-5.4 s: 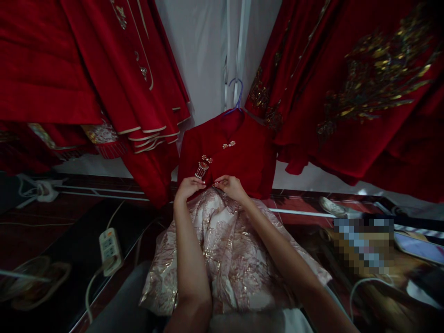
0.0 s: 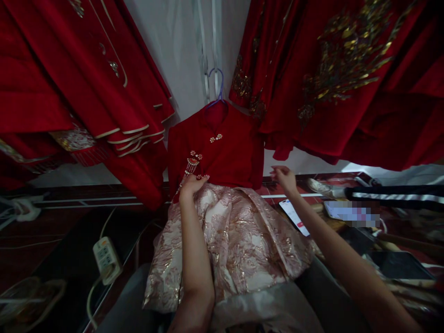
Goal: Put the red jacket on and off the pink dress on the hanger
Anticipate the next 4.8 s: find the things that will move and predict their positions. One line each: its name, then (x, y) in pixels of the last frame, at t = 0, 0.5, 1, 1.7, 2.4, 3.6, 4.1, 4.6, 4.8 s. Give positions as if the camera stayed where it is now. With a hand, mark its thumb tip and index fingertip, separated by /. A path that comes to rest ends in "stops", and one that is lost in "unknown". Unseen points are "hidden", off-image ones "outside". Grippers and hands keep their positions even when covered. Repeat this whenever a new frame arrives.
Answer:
left hand: (209, 176)/(201, 182) (204, 180)/(202, 176) (199, 182)/(199, 179) (210, 181)/(206, 178) (207, 183)/(207, 178) (208, 179)/(206, 178) (203, 155)/(206, 159) (203, 155)/(204, 154) (204, 155)/(205, 155)
right hand: (273, 170)/(270, 169) (204, 171)/(202, 170) (210, 179)/(210, 174) (213, 179)/(216, 171) (214, 179)/(213, 175) (210, 183)/(212, 178) (218, 181)/(219, 177) stops

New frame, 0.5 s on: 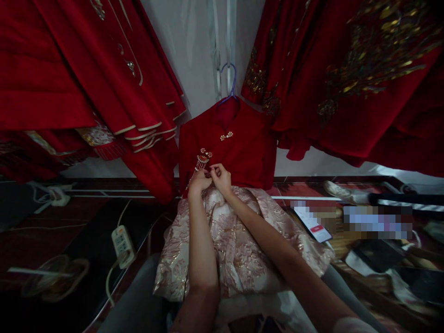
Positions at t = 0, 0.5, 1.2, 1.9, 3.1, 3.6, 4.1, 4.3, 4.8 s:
left hand: (213, 178)/(211, 174) (208, 180)/(208, 176) (219, 179)/(215, 176) (215, 181)/(215, 176) (216, 177)/(215, 176) (213, 153)/(215, 156) (212, 152)/(213, 152) (213, 152)/(214, 152) (234, 136)/(232, 135)
right hand: (213, 169)/(211, 168) (219, 177)/(219, 172) (222, 177)/(225, 170) (223, 177)/(222, 174) (218, 181)/(221, 176) (227, 179)/(228, 176) (225, 180)/(227, 176) (225, 180)/(227, 176) (228, 180)/(232, 180)

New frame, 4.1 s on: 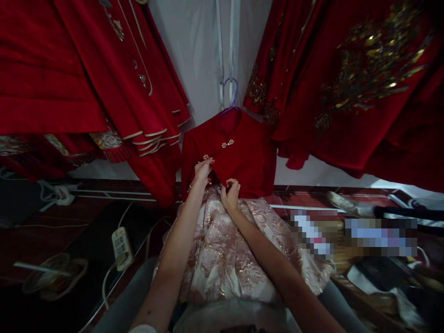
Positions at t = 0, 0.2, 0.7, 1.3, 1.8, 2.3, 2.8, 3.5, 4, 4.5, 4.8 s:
red jacket with gold clasps: (229, 155) (230, 155) (235, 155) (236, 151) (229, 155) (231, 130) (233, 130) (237, 138) (237, 164) (199, 188) (199, 188)
pink brocade dress: (234, 247) (234, 247) (234, 247) (234, 247) (234, 247) (234, 247) (234, 247) (234, 247) (234, 247) (238, 226) (238, 230)
left hand: (213, 159)/(214, 158) (214, 159)/(215, 159) (234, 144)/(232, 143) (232, 143)/(232, 142) (217, 136)/(217, 126) (182, 132)/(179, 123) (197, 141)/(194, 140) (192, 151)/(190, 152) (205, 192)/(200, 190) (207, 140)/(208, 137) (191, 157)/(193, 161)
right hand: (225, 186)/(226, 182) (225, 186)/(226, 182) (228, 186)/(231, 186) (218, 166)/(222, 163) (229, 127)/(231, 124) (278, 127)/(275, 123) unknown

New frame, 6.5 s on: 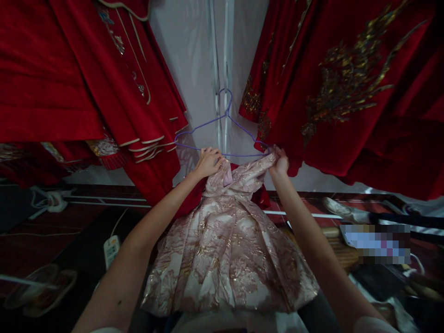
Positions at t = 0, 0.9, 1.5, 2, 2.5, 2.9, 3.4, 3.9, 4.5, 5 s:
red jacket with gold clasps: (191, 198) (191, 198) (191, 198) (191, 198) (191, 198) (191, 198) (191, 198) (179, 183) (176, 175) (202, 169)
left hand: (224, 160)/(223, 162) (219, 158)/(218, 162) (213, 146)/(212, 148) unknown
right hand: (278, 151)/(278, 147) (259, 132)/(265, 135) (255, 133)/(255, 139) (261, 129)/(262, 136) (261, 130)/(261, 136) (261, 129)/(261, 135) (262, 129)/(261, 135) (262, 128)/(262, 137) (262, 124)/(259, 135) unknown

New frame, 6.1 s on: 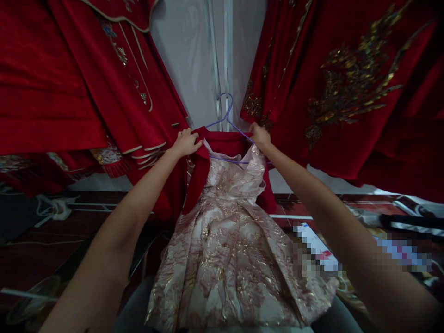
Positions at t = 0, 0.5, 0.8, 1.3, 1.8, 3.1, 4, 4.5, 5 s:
red jacket with gold clasps: (223, 146) (232, 144) (230, 146) (229, 173) (226, 173) (228, 173) stops
left hand: (202, 143)/(198, 140) (205, 145)/(200, 142) (209, 150)/(202, 145) (226, 162)/(225, 158) (220, 163)/(217, 160) (230, 163)/(231, 162) (229, 163)/(232, 163) (210, 180)/(204, 177) (206, 171)/(202, 170)
right hand: (246, 136)/(248, 131) (280, 140)/(278, 134) (262, 154)/(265, 150) (224, 156)/(229, 156) (226, 162)/(230, 160) (232, 160)/(235, 157) (235, 181)/(237, 156) (238, 178)/(246, 170) (212, 173)/(213, 169)

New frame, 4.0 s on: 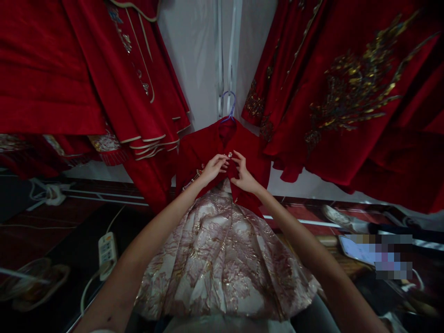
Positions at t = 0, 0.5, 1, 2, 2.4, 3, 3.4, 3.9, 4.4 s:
left hand: (226, 160)/(228, 160) (205, 176)/(200, 172) (202, 166)/(198, 165) (206, 169)/(205, 167) (208, 170)/(206, 169) (206, 171)/(206, 169) (202, 193)/(195, 186) (205, 195)/(205, 191) (212, 195)/(210, 191)
right hand: (230, 178)/(234, 153) (232, 175)/(241, 168) (208, 168)/(210, 164) (212, 166)/(209, 166) (213, 165)/(210, 166) (212, 167)/(211, 167) (222, 194)/(224, 186) (224, 199)/(227, 196) (223, 194)/(225, 192)

